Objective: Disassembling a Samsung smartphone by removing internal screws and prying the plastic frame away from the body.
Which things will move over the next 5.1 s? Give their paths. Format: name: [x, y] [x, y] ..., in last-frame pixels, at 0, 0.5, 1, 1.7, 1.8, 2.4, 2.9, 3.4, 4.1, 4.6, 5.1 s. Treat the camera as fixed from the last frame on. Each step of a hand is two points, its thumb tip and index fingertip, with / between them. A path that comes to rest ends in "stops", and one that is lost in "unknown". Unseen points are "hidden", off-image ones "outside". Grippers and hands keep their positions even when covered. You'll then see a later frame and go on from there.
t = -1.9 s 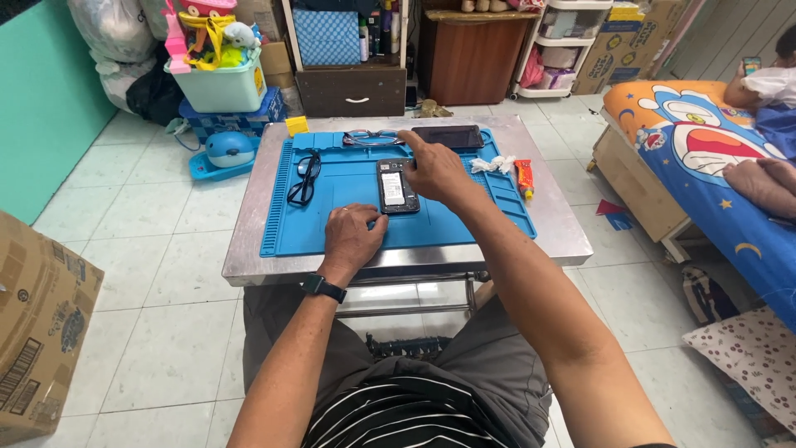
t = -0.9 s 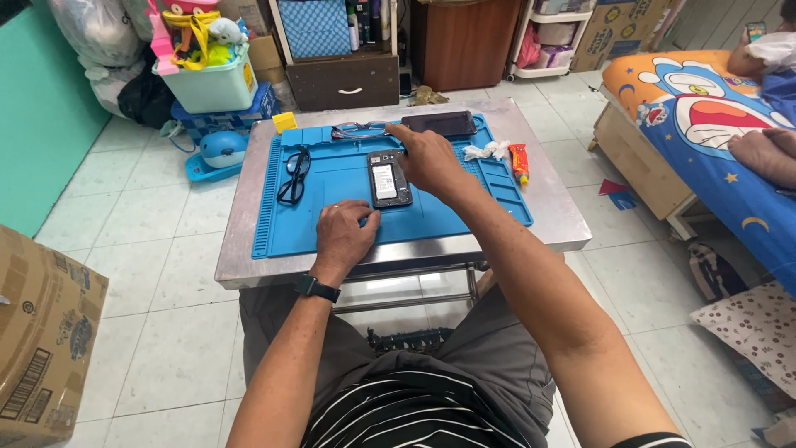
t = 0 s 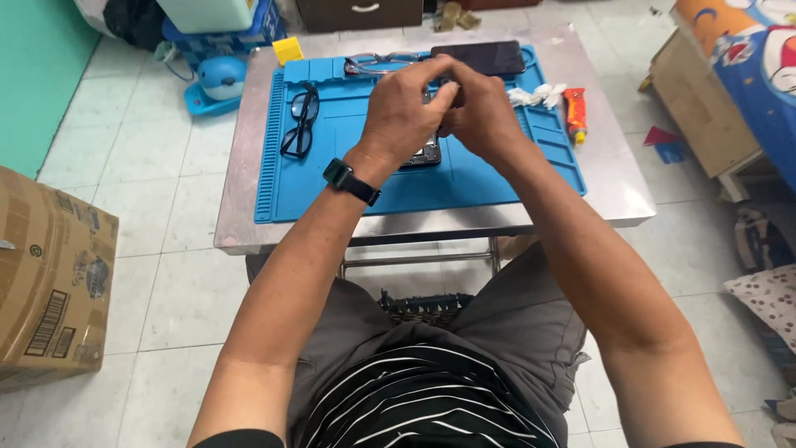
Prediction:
black precision screwdriver: [442, 90] [414, 65] [420, 61] [429, 68] [430, 67] [447, 75] [422, 65] [422, 67] [421, 66] [428, 66] [430, 67]
left hand: [446, 87]/[456, 68] [428, 74]/[438, 45] [431, 64]/[432, 40] [435, 70]/[440, 41] [436, 70]/[444, 40] [450, 75]/[469, 55] [422, 59]/[430, 35] [421, 61]/[429, 36] [422, 61]/[428, 36] [441, 64]/[437, 40] [448, 75]/[443, 54]
right hand: [448, 120]/[426, 69] [463, 103]/[446, 71] [465, 122]/[452, 120] [462, 124]/[451, 120] [462, 123]/[451, 120] [462, 120]/[452, 120] [462, 119]/[451, 118] [461, 120]/[451, 118] [460, 121]/[450, 118] [461, 121]/[451, 119] [457, 129]/[450, 120]

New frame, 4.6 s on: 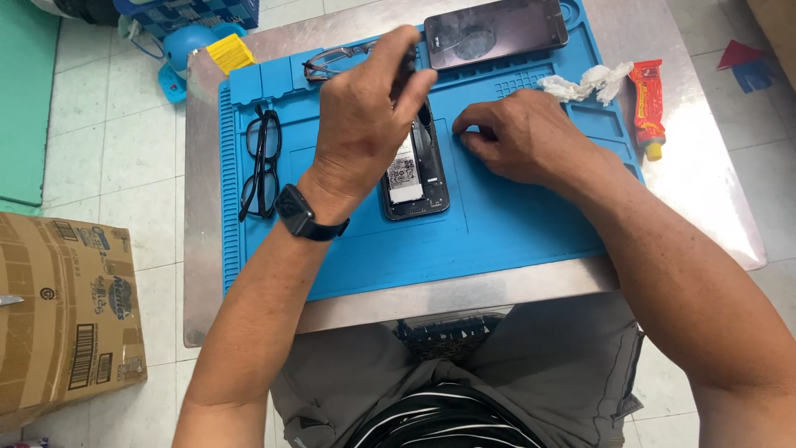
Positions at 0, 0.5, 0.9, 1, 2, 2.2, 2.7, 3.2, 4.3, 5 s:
black precision screwdriver: [410, 82] [414, 86] [409, 88] [410, 88] [413, 91] [414, 89] [415, 85] [421, 89] [423, 101] hidden
left hand: [432, 74]/[420, 41] [443, 92]/[432, 66] [441, 101]/[431, 51] [439, 107]/[433, 55] [444, 100]/[426, 35] [446, 107]/[433, 35] [434, 93]/[429, 37] [435, 109]/[441, 23] [429, 106]/[459, 39] [436, 93]/[448, 40]

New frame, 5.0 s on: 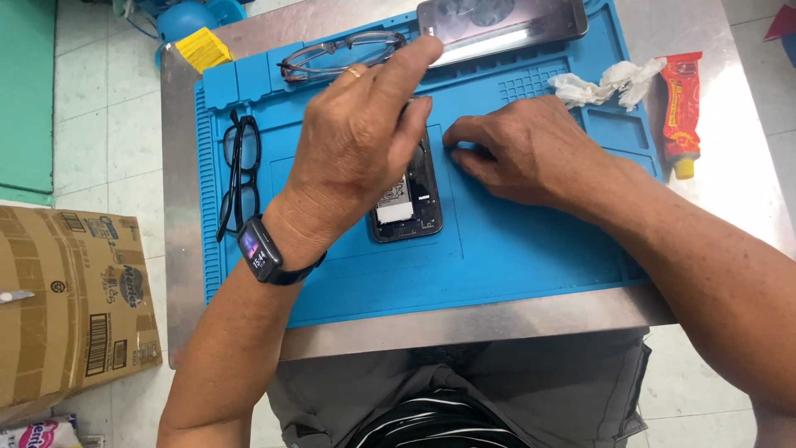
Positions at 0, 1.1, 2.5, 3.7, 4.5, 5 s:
left hand: [426, 102]/[434, 45] [427, 93]/[428, 42] [426, 117]/[436, 68] [424, 105]/[438, 67] [423, 107]/[432, 60] [431, 123]/[434, 63]

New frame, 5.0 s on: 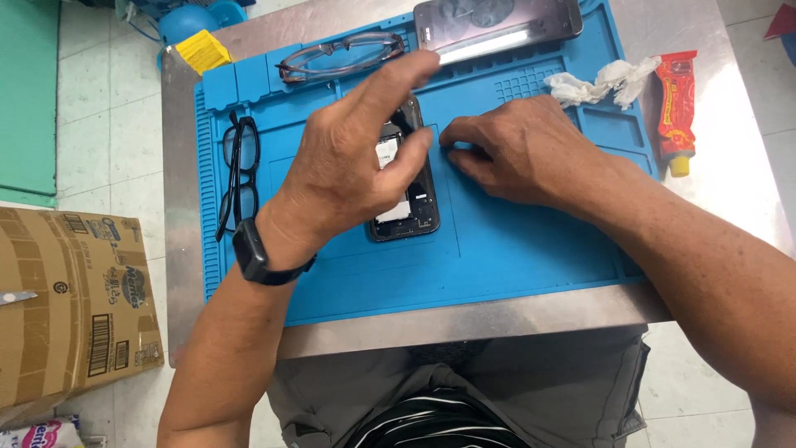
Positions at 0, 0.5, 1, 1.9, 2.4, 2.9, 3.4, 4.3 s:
black precision screwdriver: hidden hidden [395, 117] [400, 122] [402, 125] [415, 138] [416, 130] [459, 100]
left hand: [428, 122]/[429, 63] [421, 112]/[421, 72] [411, 119]/[420, 59] [424, 104]/[430, 81] [414, 97]/[391, 81] [415, 99]/[378, 124] [402, 116]/[414, 132] [436, 103]/[456, 77]

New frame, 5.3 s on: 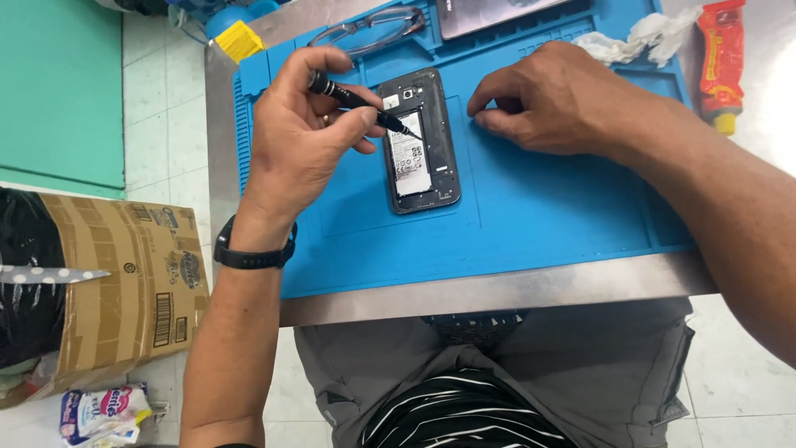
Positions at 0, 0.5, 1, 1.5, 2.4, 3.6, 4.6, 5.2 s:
black precision screwdriver: [358, 103] [368, 113] [370, 114] [379, 110] [385, 111] [392, 110] [402, 105] [396, 120]
left hand: [373, 113]/[355, 73] [376, 122]/[359, 60] [379, 123]/[361, 57] [389, 121]/[379, 48] [393, 124]/[384, 47] [400, 120]/[392, 47] [425, 109]/[423, 55] [409, 91]/[353, 108]

